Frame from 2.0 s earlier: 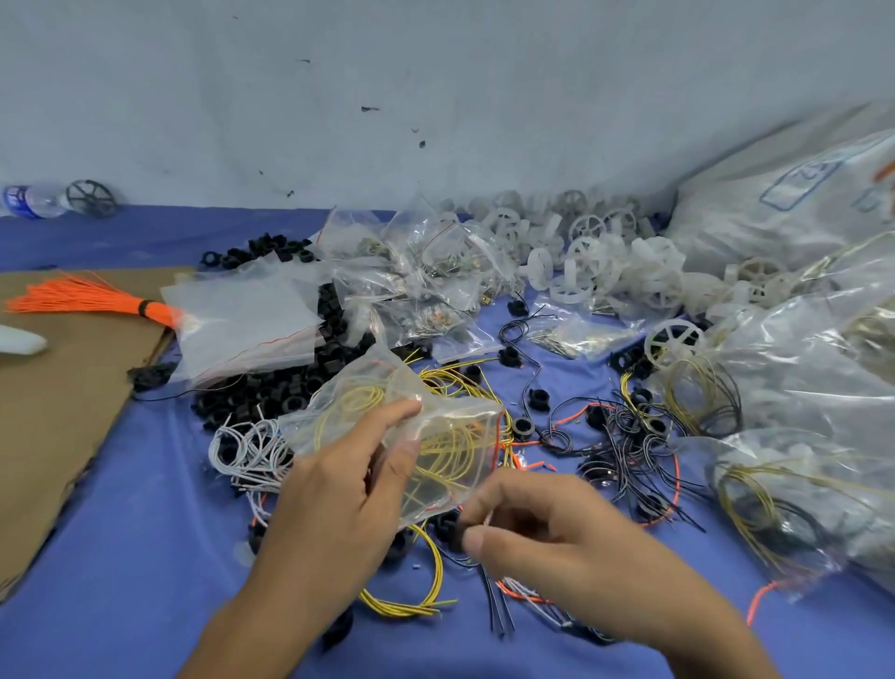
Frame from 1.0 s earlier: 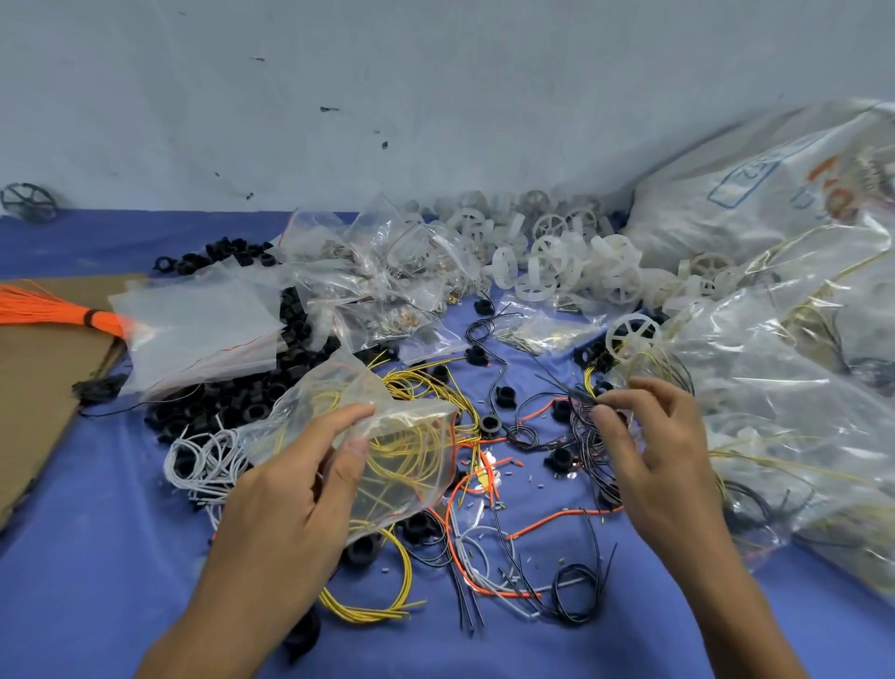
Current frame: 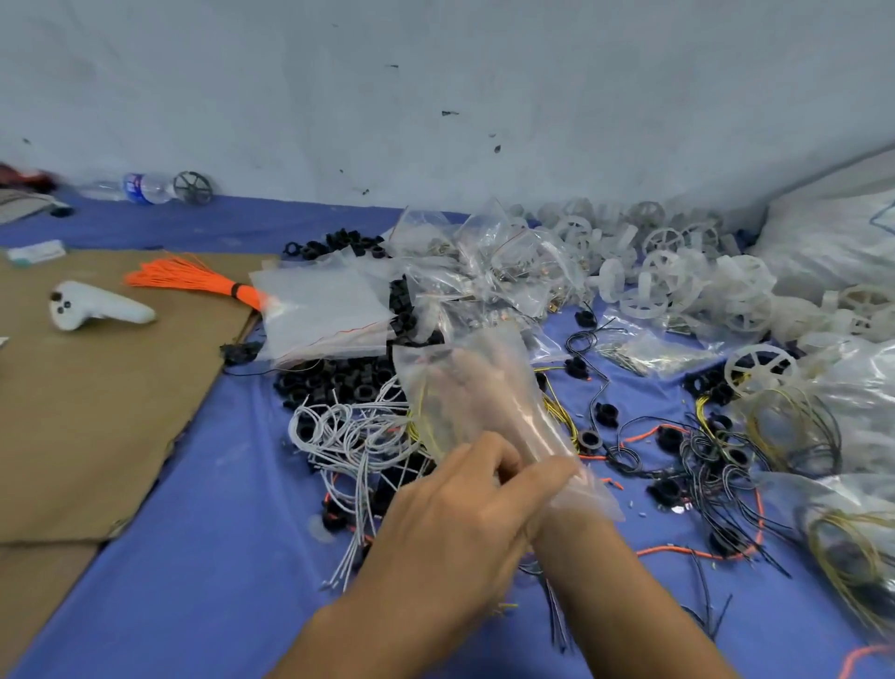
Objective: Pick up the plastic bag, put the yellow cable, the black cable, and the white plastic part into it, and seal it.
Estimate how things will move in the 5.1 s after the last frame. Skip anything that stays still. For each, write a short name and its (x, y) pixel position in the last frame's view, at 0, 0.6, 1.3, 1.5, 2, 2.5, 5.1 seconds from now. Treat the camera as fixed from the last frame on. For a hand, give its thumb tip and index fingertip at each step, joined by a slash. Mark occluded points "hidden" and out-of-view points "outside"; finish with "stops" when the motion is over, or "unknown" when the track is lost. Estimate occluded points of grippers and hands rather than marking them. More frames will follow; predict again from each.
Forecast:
clear zip bag with red seal: (482, 413) (503, 439) (492, 437) (481, 420) (496, 416) (510, 419) (477, 390)
coiled white cable: (329, 431) (329, 427) (263, 406) (457, 582) (477, 445) hidden hidden
left hand: (536, 509)/(568, 454) (418, 434)/(433, 420) (267, 350)/(280, 349) (474, 516)/(512, 503) (513, 420)/(507, 401) (518, 428)/(544, 438) (456, 421)/(484, 384)

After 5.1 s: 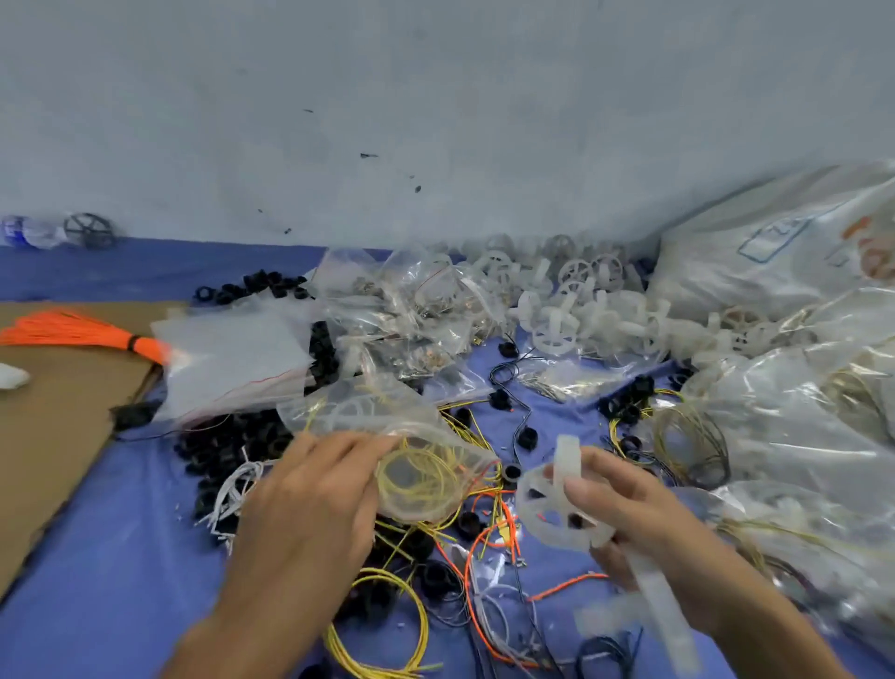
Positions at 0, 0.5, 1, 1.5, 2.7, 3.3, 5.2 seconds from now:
clear zip bag with red seal: (385, 441) (363, 460) (370, 476) (365, 475) (333, 424) (335, 391) (351, 406)
white plastic spoked wheel: (357, 417) (338, 445) (340, 451) (333, 461) hidden hidden hidden
white plastic spoked wheel: (559, 501) (420, 502) (373, 467) (381, 470) hidden hidden hidden
white plastic spoked wheel: (654, 605) (515, 653) (499, 609) (484, 569) (350, 421) (330, 392) (340, 401)
left hand: (365, 476)/(392, 434) (367, 540)/(402, 434) (376, 556)/(408, 445) (392, 567)/(418, 461) (367, 518)/(397, 409) (393, 432)/(403, 331) (371, 487)/(421, 427)
right hand: (568, 489)/(543, 483) (448, 526)/(430, 470) unknown

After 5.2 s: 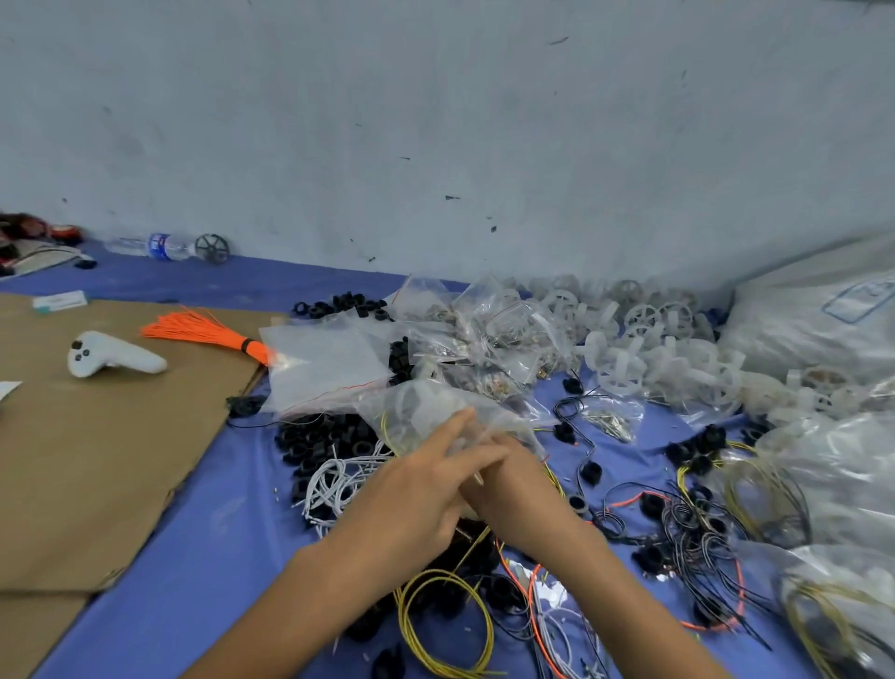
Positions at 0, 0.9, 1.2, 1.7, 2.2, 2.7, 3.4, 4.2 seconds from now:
clear zip bag with red seal: (441, 417) (483, 417) (483, 426) (496, 432) (489, 440) (482, 441) (478, 438) (464, 440)
white plastic spoked wheel: (436, 410) (501, 463) (500, 463) (506, 473) (500, 483) (496, 483) (490, 481) (476, 484)
left hand: (457, 491)/(507, 441) (425, 311)/(426, 314) (425, 325)/(425, 308) (436, 330)/(431, 299) (436, 343)/(438, 340) (455, 349)/(452, 350) (479, 350)/(479, 350) (507, 348)/(501, 347)
right hand: (461, 472)/(455, 451) (566, 320)/(562, 331) (565, 333)/(561, 346) (452, 342)/(454, 331) (444, 346)/(454, 347) (463, 350)/(474, 354) (494, 348)/(503, 352) (523, 341)/(526, 346)

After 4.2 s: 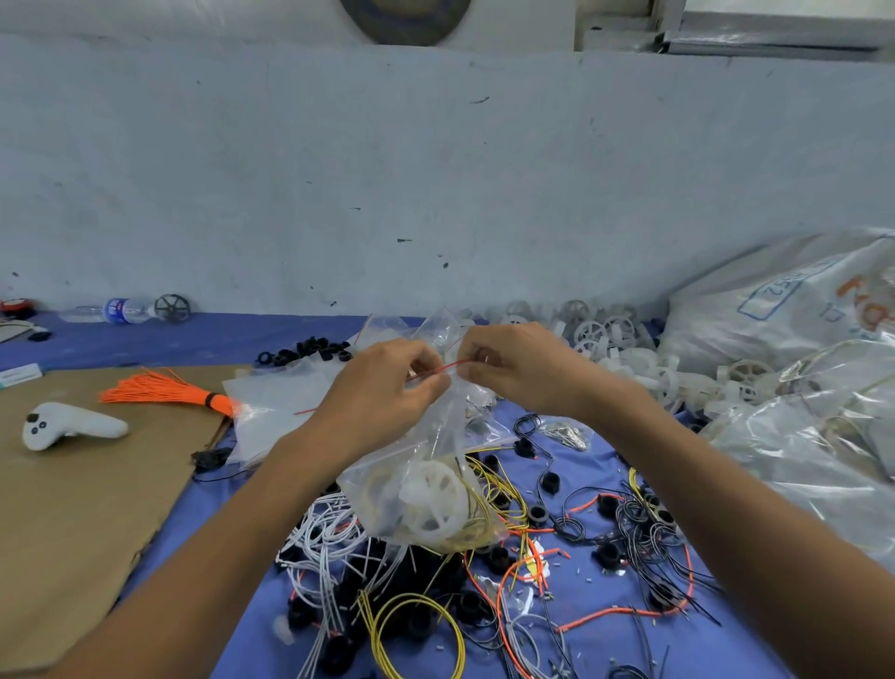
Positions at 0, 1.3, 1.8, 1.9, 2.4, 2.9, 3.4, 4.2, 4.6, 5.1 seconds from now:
clear zip bag with red seal: (417, 462) hidden hidden (811, 416) stops
clear zip bag with red seal: hidden hidden hidden hidden (297, 406) (297, 406) (292, 401) (339, 421) (418, 454) (438, 462)

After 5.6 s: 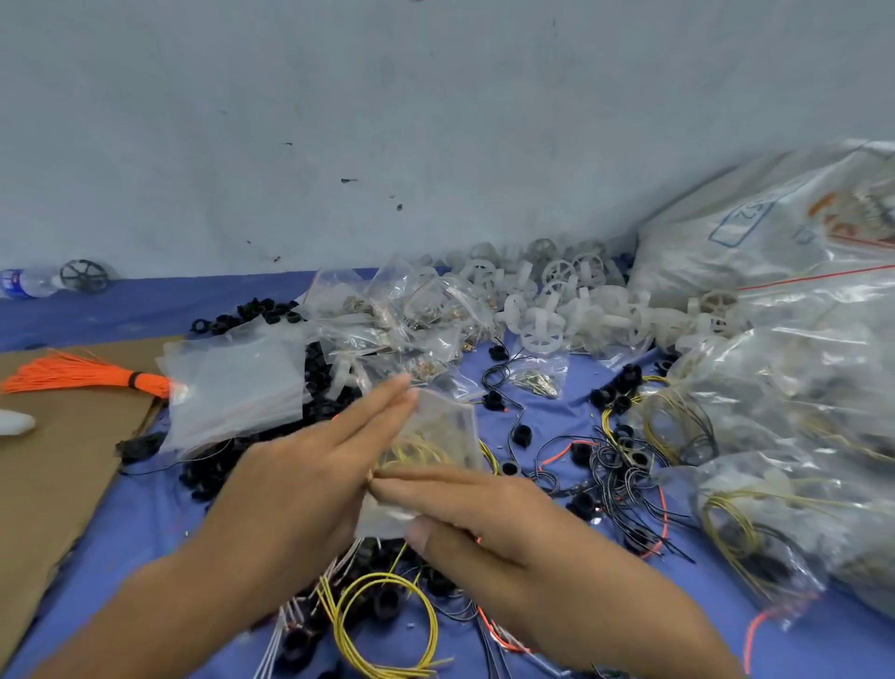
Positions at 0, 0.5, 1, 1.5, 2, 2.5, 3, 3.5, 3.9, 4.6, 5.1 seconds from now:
clear zip bag with red seal: (413, 455) (300, 363) (325, 447) (340, 453) (333, 453) (327, 454) (324, 455) (290, 465) (324, 472) (330, 427) (337, 442)
coiled black cable: (625, 476) (617, 472) (555, 470) (520, 460) (570, 384) (580, 373) (524, 412) (384, 499) (339, 471) hidden hidden
coiled yellow cable: (385, 624) (385, 624) (385, 624) (385, 624) (385, 624) (385, 624) (385, 624) (385, 624) (385, 624) (376, 623) (449, 536)
left hand: (350, 475)/(423, 392) (310, 411)/(335, 319) (354, 479)/(384, 397) (364, 489)/(397, 404) (367, 486)/(398, 401) (365, 485)/(394, 401) (369, 485)/(399, 397) (370, 507)/(417, 413) (401, 544)/(482, 478) (318, 441)/(358, 396) (397, 496)/(387, 476)
right hand: (345, 533)/(303, 495) (610, 482)/(625, 464) (544, 479)/(527, 469) (544, 482)/(532, 463) (617, 371)/(579, 363) (595, 373)/(584, 324) (587, 368)/(544, 364) (411, 459)/(375, 450) (434, 573)/(437, 535) (377, 663)/(385, 643) (493, 500)/(477, 522)

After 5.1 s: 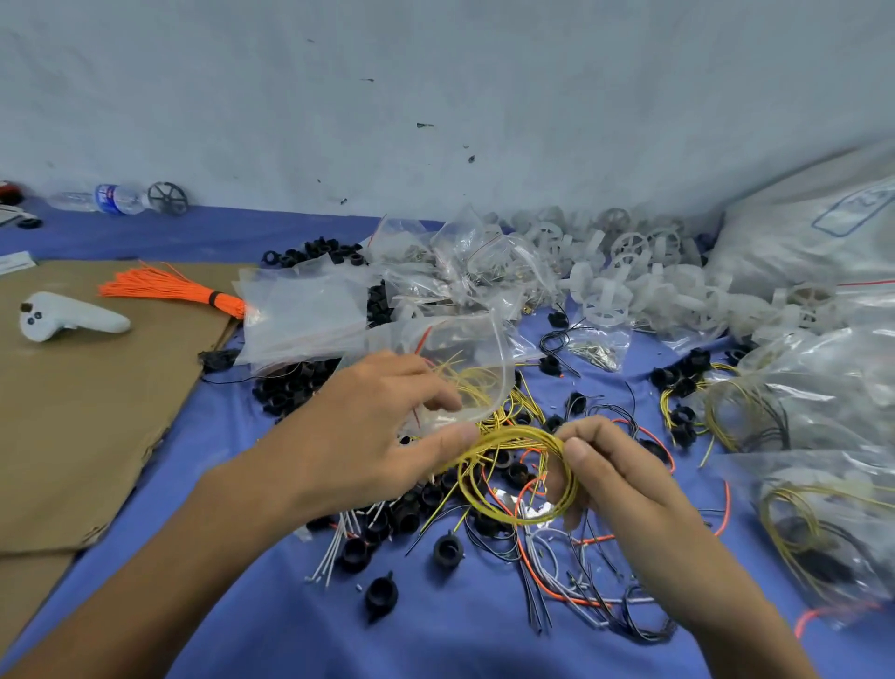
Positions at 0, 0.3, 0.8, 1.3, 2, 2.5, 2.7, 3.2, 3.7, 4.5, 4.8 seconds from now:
clear zip bag with red seal: (427, 367) (438, 374) (439, 364) (403, 375) (390, 395) (419, 343) (410, 336) (406, 332) (421, 356) (433, 379) (435, 373)
coiled yellow cable: (516, 475) (516, 462) (520, 414) (522, 415) (480, 408) (422, 366) (411, 359) (411, 360) (428, 377) (426, 393) (440, 390)
coiled white cable: hidden hidden hidden hidden hidden (374, 460) (367, 455) (384, 455) (560, 386) (431, 407) hidden
left hand: (477, 426)/(462, 410) (504, 426)/(457, 433) (457, 378)/(426, 417) (485, 417)/(444, 436) (515, 460)/(489, 469) (409, 284)/(413, 332) (396, 270)/(406, 323) (385, 263)/(396, 317) (404, 299)/(411, 354) (423, 331)/(410, 394) (419, 315)/(417, 377)
right hand: (566, 447)/(547, 466) (567, 438)/(543, 447) (601, 435)/(586, 450) (546, 400)/(504, 403) (440, 433)/(431, 436) (400, 449)/(394, 449) (330, 485)/(368, 482) (411, 445)/(417, 448) (641, 385)/(610, 376) (440, 388)/(423, 371) (447, 529)/(442, 509)

